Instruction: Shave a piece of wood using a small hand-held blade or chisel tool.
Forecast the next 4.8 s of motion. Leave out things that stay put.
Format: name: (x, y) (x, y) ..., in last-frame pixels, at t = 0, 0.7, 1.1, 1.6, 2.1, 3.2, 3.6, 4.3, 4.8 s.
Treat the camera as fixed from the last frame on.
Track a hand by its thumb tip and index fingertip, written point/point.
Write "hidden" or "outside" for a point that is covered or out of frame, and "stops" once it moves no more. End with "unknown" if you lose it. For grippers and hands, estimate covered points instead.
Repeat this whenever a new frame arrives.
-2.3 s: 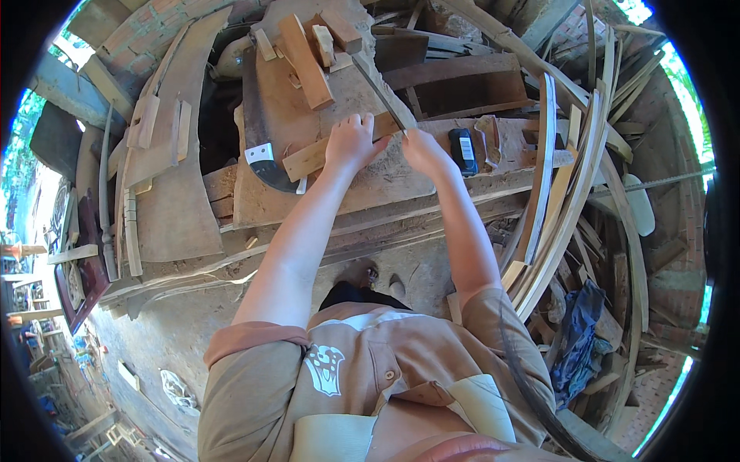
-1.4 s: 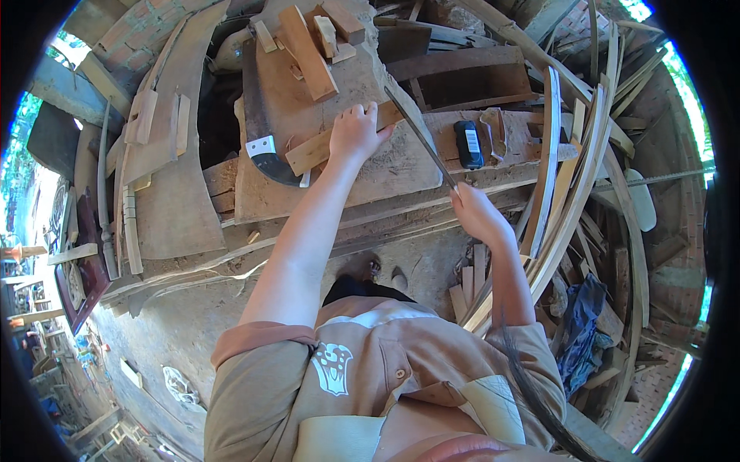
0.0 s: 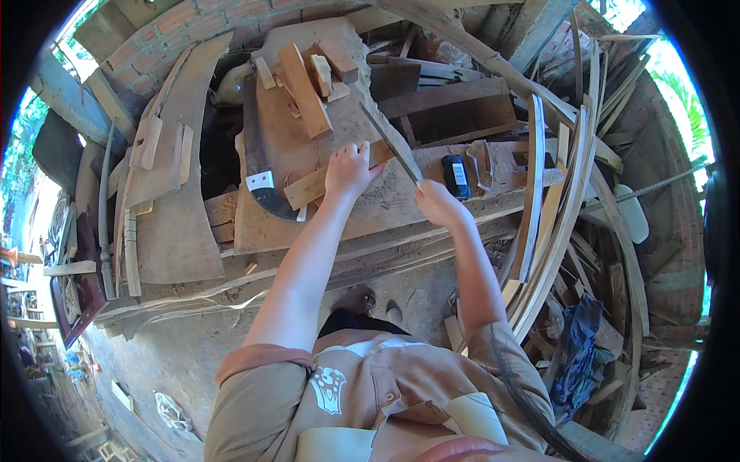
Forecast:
long metal file with white wrapped handle: (398, 154) (398, 161) (411, 178) (381, 133) (426, 199) (413, 184) (416, 182) (383, 137) (425, 196)
right hand: (413, 190)/(418, 197) (416, 198)/(422, 205) (431, 215)/(438, 224) (396, 167)/(400, 174) (443, 243)/(449, 252) (434, 225)/(439, 232) (435, 224)/(440, 231) (402, 175)/(407, 180) (445, 239)/(451, 248)

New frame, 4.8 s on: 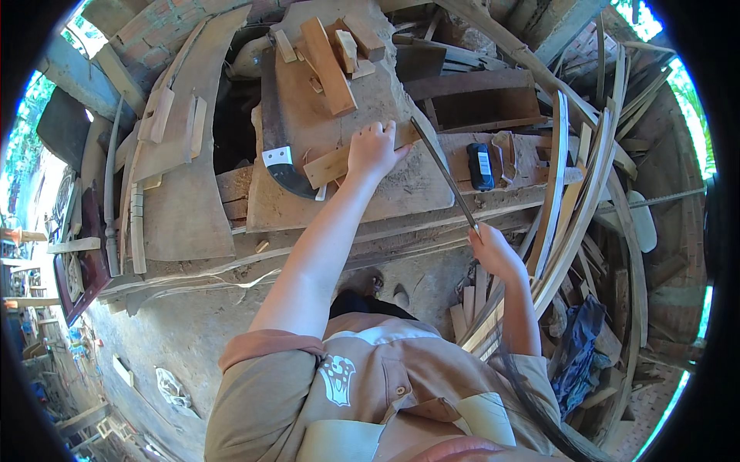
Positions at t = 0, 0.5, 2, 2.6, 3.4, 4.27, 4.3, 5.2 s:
long metal file with white wrapped handle: (451, 182) (399, 109) (444, 175) (401, 108) (422, 134) (436, 158) (431, 150) (452, 183)
right hand: (468, 229)/(473, 238) (417, 149)/(425, 154) (461, 216)/(467, 223) (418, 142)/(422, 148) (439, 175)/(445, 182) (451, 195)/(458, 205) (447, 188)/(454, 196) (465, 226)/(471, 238)

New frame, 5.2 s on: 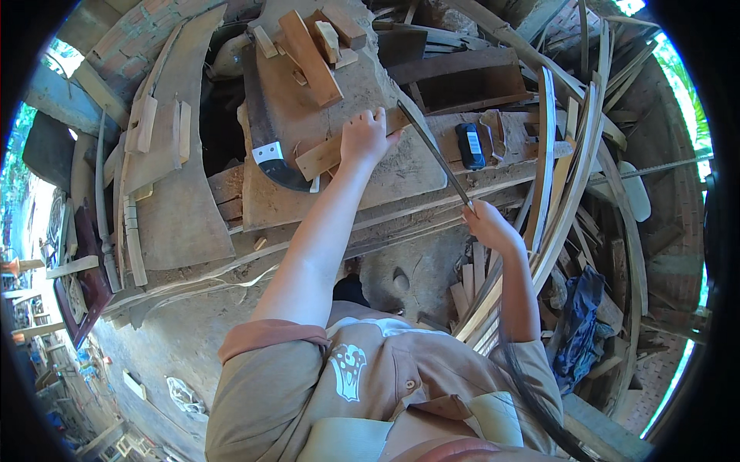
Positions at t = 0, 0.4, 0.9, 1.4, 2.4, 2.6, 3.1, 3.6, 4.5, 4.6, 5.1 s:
long metal file with white wrapped handle: (444, 165) (393, 99) (437, 158) (398, 106) (425, 139) (398, 103) (420, 135) (410, 124) (441, 164) (434, 155) (405, 102)
right hand: (461, 206)/(467, 217) (423, 151)/(425, 147) (455, 198)/(460, 206) (428, 159)/(429, 153) (445, 183)/(451, 191) (417, 146)/(423, 150) (435, 178)/(440, 185) (431, 171)/(436, 175) (459, 207)/(466, 216) (451, 195)/(457, 204) (427, 158)/(429, 154)

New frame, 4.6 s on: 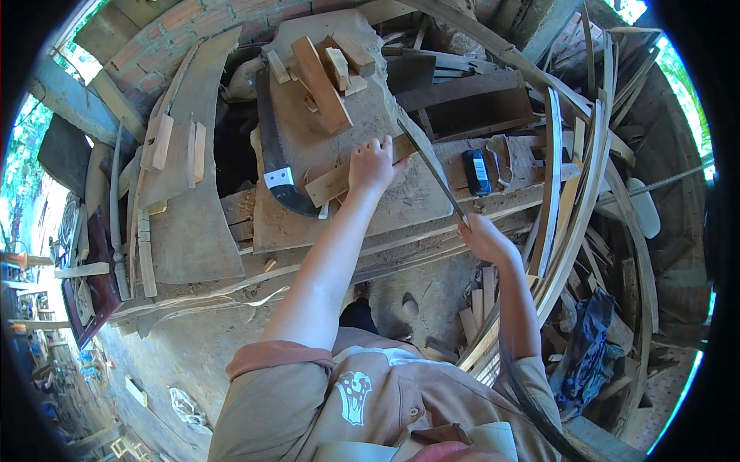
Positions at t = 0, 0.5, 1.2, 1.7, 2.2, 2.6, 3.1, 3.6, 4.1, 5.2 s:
long metal file with white wrapped handle: (441, 182) (413, 128) (456, 191) (433, 175) (423, 176) stops
long reddish-brown wooden block: (321, 84) (321, 84) (321, 84) (321, 84) (321, 84) (321, 84) (321, 84) (312, 79) (264, 145) (262, 147)
folded brown sandpaper: (498, 161) (498, 161) (498, 161) (498, 161) (498, 161) (494, 152) (498, 149) (522, 161) (483, 121) (282, 116)
left hand: (403, 161)/(383, 138) (412, 162)/(393, 137) (405, 159)/(385, 137) (406, 164)/(387, 141) (403, 164)/(384, 141) (397, 158)/(378, 144) (357, 122)/(331, 123) (319, 109)/(304, 123) (220, 165)/(218, 177) (250, 116)/(221, 142)
right hand: (457, 222)/(463, 231) (435, 185)/(438, 181) (469, 239)/(473, 251) (436, 208)/(453, 213) (477, 192)/(486, 184) (482, 173)/(494, 169) (497, 168)/(501, 166) (520, 168)/(524, 170) (485, 129)/(489, 121) (300, 128)/(296, 121)

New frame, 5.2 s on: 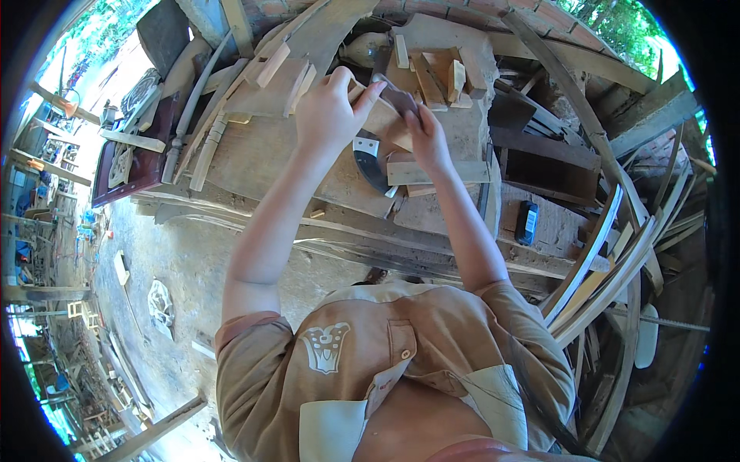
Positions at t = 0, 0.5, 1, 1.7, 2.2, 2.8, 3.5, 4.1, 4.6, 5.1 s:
long reddish-brown wooden block: (379, 115) (391, 120) (403, 127) (404, 126) (401, 127) (412, 123) (380, 110) (376, 106) (386, 117) (388, 118)
folded brown sandpaper: (398, 98) (405, 102) (412, 115) (415, 98) (418, 105) (432, 126) (422, 133) (407, 95) (426, 107) (421, 112)
left hand: (383, 87)/(348, 94) (385, 84)/(359, 97) (397, 99)/(373, 109) (407, 97)/(385, 97) (405, 103)/(388, 102) (417, 108)/(404, 104) (380, 70)/(317, 55) (364, 87)/(341, 51) (372, 96)/(363, 82) (386, 105)/(368, 84)
right hand: (408, 115)/(406, 107) (415, 119)/(416, 117) (424, 124)/(427, 118) (424, 117)/(425, 111) (427, 120)/(425, 115) (437, 130)/(439, 127) (432, 139)/(434, 137) (408, 115)/(409, 108) (422, 114)/(423, 112) (427, 116)/(428, 114)

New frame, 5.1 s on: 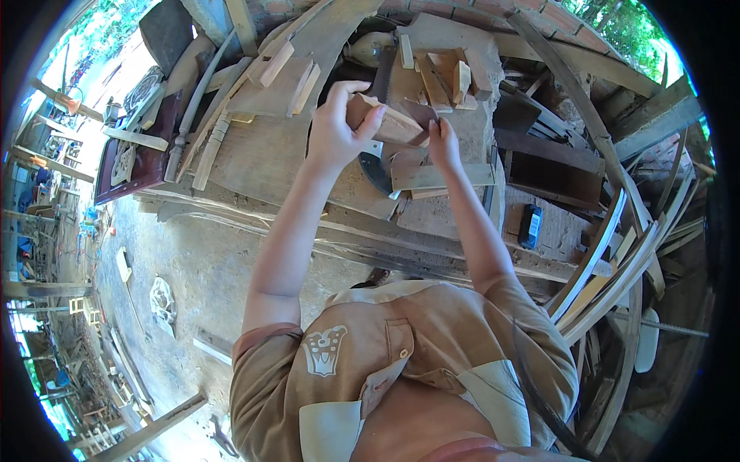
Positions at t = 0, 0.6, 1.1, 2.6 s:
long reddish-brown wooden block: (387, 122) (392, 125) (399, 123) (417, 100)
left hand: (385, 110)/(366, 89) (408, 124)/(381, 105) (408, 126)/(387, 95) (304, 400)/(432, 432)
right hand: (427, 119)/(428, 117) (425, 118)/(426, 119) (430, 120)/(429, 120) (410, 129)/(430, 110)

